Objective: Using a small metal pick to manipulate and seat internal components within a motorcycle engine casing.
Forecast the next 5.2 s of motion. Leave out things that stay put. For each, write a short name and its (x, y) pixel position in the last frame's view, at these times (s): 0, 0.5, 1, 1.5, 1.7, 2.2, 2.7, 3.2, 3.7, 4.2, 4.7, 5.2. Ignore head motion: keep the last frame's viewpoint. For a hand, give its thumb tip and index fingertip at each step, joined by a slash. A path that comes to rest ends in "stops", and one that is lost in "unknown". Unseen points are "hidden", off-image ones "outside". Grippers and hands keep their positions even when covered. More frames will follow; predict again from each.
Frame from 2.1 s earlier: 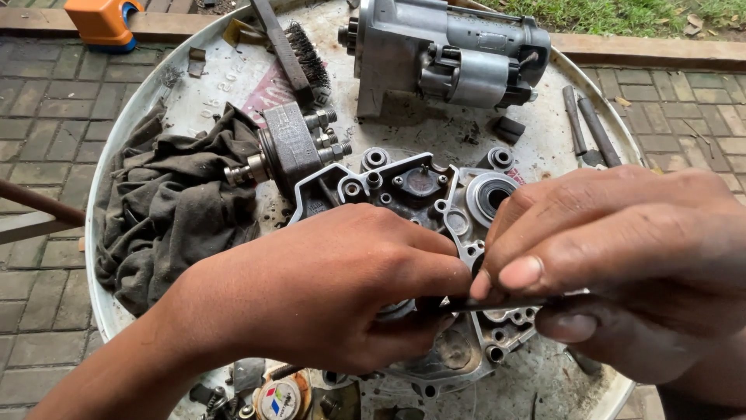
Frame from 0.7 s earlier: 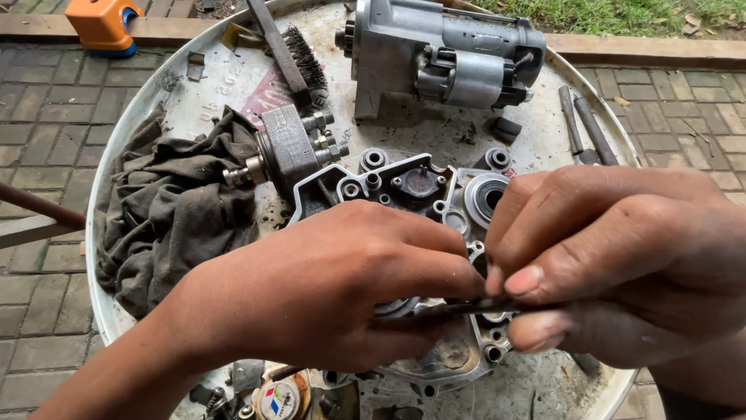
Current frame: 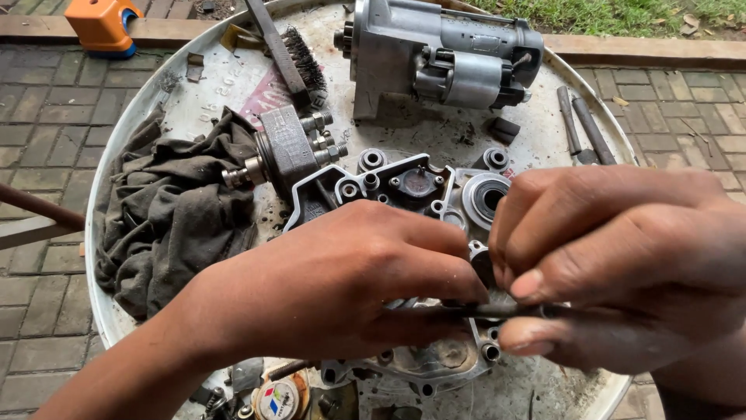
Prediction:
thin dark metal pick: (487, 310) (476, 304) (484, 318) (495, 303) (485, 315) (504, 307) (485, 309) (485, 305) (485, 304) (494, 295) (490, 298) (478, 301)
left hand: (473, 338)/(486, 312) (466, 348)/(489, 302) (454, 321)/(440, 325) (480, 341)/(485, 308) (477, 337)/(445, 333) (478, 328)/(469, 311) (478, 345)/(465, 305) (455, 328)/(491, 311) (466, 323)/(466, 309) (471, 319)/(464, 303) (477, 340)/(471, 300) (465, 339)/(480, 326)
right hand: (510, 342)/(535, 287) (513, 322)/(525, 284) (557, 331)/(494, 301) (508, 360)/(532, 280) (547, 326)/(506, 306) (520, 372)/(552, 291) (523, 334)/(525, 282) (519, 332)/(516, 286) (525, 318)/(502, 282) (501, 323)/(522, 268) (514, 328)/(534, 266) (522, 313)/(497, 282)

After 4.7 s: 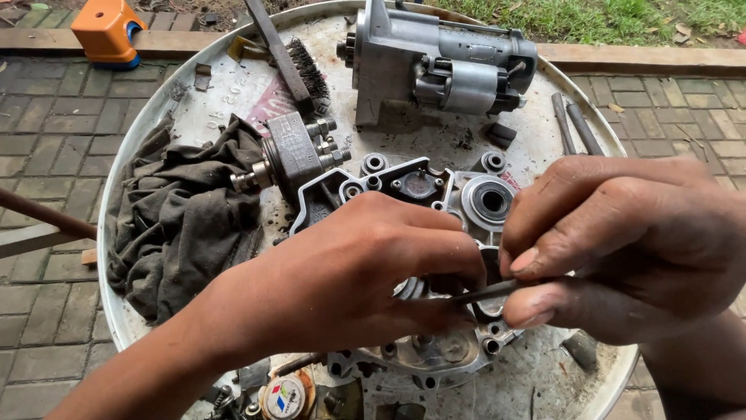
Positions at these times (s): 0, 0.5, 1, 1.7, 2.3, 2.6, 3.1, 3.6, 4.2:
thin dark metal pick: (490, 291) (478, 293) (495, 297) (483, 298) (486, 301) (485, 301) (485, 302) (499, 293) (493, 307)
left hand: (477, 331)/(471, 293) (467, 330)/(481, 318) (467, 322)/(449, 291) (457, 317)/(487, 297) (471, 325)/(477, 306) (489, 331)/(486, 291) (473, 326)/(474, 300) (482, 316)/(478, 299) (493, 331)/(472, 303)
right hand: (513, 318)/(530, 259) (520, 303)/(496, 274) (519, 315)/(538, 273) (530, 320)/(529, 273) (537, 307)/(507, 280) (510, 324)/(524, 274) (541, 329)/(519, 288) (505, 327)/(518, 271) (526, 344)/(543, 290)

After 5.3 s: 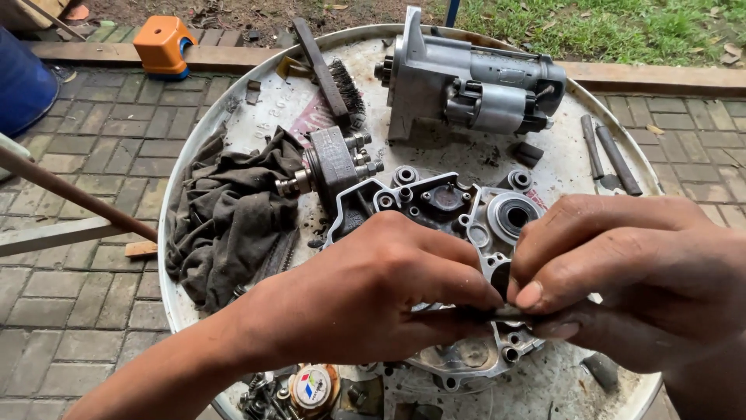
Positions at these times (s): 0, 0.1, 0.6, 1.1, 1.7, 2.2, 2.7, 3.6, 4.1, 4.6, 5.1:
thin dark metal pick: (504, 313) (503, 316) (515, 308) (507, 305) (524, 264) (499, 297) (507, 316) (526, 296) (517, 292) (513, 296) (512, 310)
left hand: (493, 337)/(502, 315) (491, 339)/(503, 317) (517, 333)/(511, 304) (508, 319)/(500, 307) outside/(459, 388) unknown
right hand: (547, 325)/(532, 297) (546, 331)/(523, 302) (537, 339)/(552, 291) (563, 317)/(531, 293) (563, 255)/(559, 231) (519, 305)/(515, 275) (493, 335)/(484, 298) (535, 291)/(554, 258) (522, 294)/(533, 264) (540, 290)/(520, 259) (531, 320)/(545, 278)

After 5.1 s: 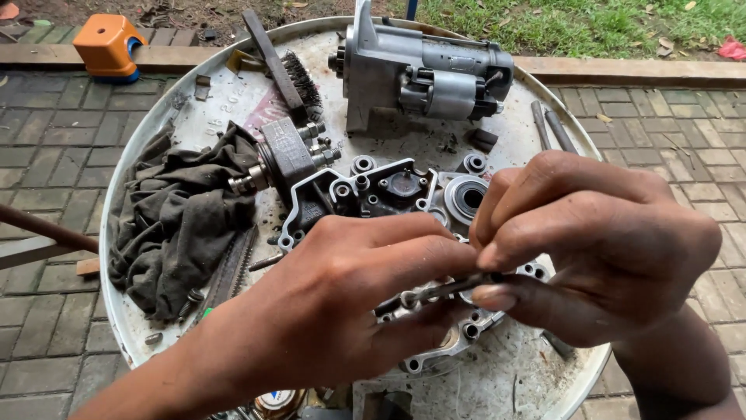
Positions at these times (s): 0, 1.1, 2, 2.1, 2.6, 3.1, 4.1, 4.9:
thin dark metal pick: (460, 285) (445, 270) (446, 272) (462, 256) (446, 271) (463, 254) (424, 252) (477, 265)
left hand: (461, 311)/(487, 267) (455, 289)/(457, 263) (468, 319)/(460, 264) (461, 291)/(448, 273) (436, 293)/(451, 263) (455, 286)/(462, 271) (425, 281)/(418, 251) (437, 300)/(409, 277)
right hand: (477, 293)/(490, 250) (470, 277)/(447, 248) (450, 287)/(490, 243) (442, 284)/(493, 241) (463, 286)/(459, 243) (442, 292)/(477, 239) (437, 261)/(432, 237) (445, 302)/(463, 279)

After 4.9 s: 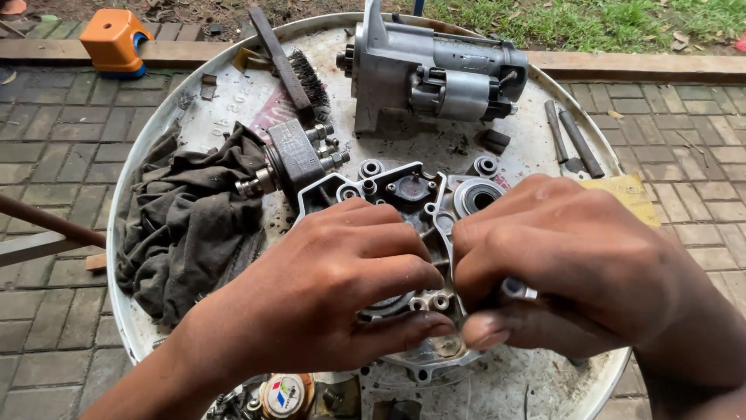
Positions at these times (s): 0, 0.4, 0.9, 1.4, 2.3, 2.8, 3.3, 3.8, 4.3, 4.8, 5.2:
thin dark metal pick: (495, 292) hidden hidden hidden hidden hidden (514, 390) (506, 380) (527, 387) (519, 372) (509, 364)
left hand: (451, 323)/(421, 296) (469, 340)/(434, 312) (471, 339)/(418, 333) (469, 339)/(419, 333) (470, 327)/(425, 325) (481, 347)/(434, 347) (495, 384)/(503, 359) (498, 379)/(502, 355) (502, 382)/(509, 357) (502, 365)/(507, 348) (491, 378)/(512, 376)
right hand: (463, 333)/(479, 304) (454, 365)/(456, 335) (479, 413)/(487, 367) (465, 397)/(485, 366) (484, 401)/(511, 365) outside/(525, 385) outside outside/(525, 384) outside/(570, 412) outside/(539, 410) outside/(524, 407)

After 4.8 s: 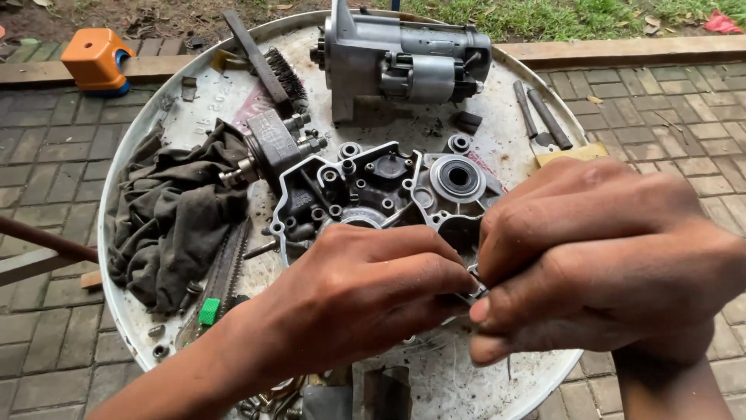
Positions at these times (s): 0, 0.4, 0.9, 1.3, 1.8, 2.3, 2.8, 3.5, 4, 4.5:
thin dark metal pick: (473, 294) (466, 290) (458, 285) (452, 282) (440, 241) (439, 233) (437, 229) (421, 244) (407, 235) (422, 253)
left hand: (463, 295)/(468, 282) (453, 307)/(473, 306) (452, 312)/(458, 306) (456, 296)/(466, 268) (442, 259)/(439, 228) (436, 255)/(424, 240) (439, 251)/(427, 232) (439, 265)/(428, 233) (423, 235)/(395, 231) (417, 237)/(407, 253)
right hand: (456, 348)/(488, 319) (494, 327)/(477, 320) (469, 355)/(481, 321) (462, 307)/(484, 257) (445, 257)/(468, 216) (448, 231)/(464, 200) (442, 219)/(466, 195) (434, 258)/(432, 220) (420, 245)/(402, 217) (444, 262)/(430, 262)

